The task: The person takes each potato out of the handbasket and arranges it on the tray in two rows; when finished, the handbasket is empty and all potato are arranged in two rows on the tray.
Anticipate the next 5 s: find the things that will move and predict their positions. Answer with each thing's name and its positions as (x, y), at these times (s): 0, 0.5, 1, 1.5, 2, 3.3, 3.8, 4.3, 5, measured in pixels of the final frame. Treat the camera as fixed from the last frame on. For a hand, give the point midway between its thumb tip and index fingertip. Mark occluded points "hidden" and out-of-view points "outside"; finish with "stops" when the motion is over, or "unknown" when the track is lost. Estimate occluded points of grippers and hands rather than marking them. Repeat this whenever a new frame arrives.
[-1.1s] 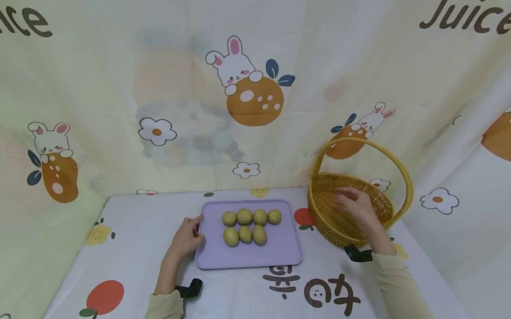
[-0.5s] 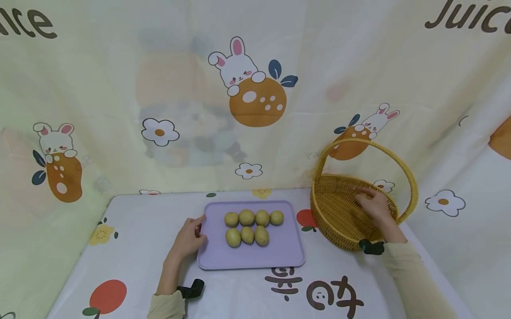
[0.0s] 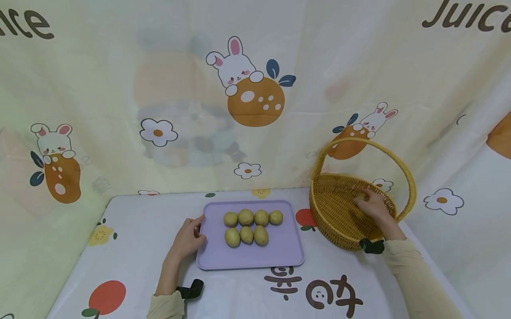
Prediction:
small yellow potato: hidden (358, 204) (356, 211) (350, 212) (345, 212) (336, 210) (329, 210) (314, 213) (296, 218)

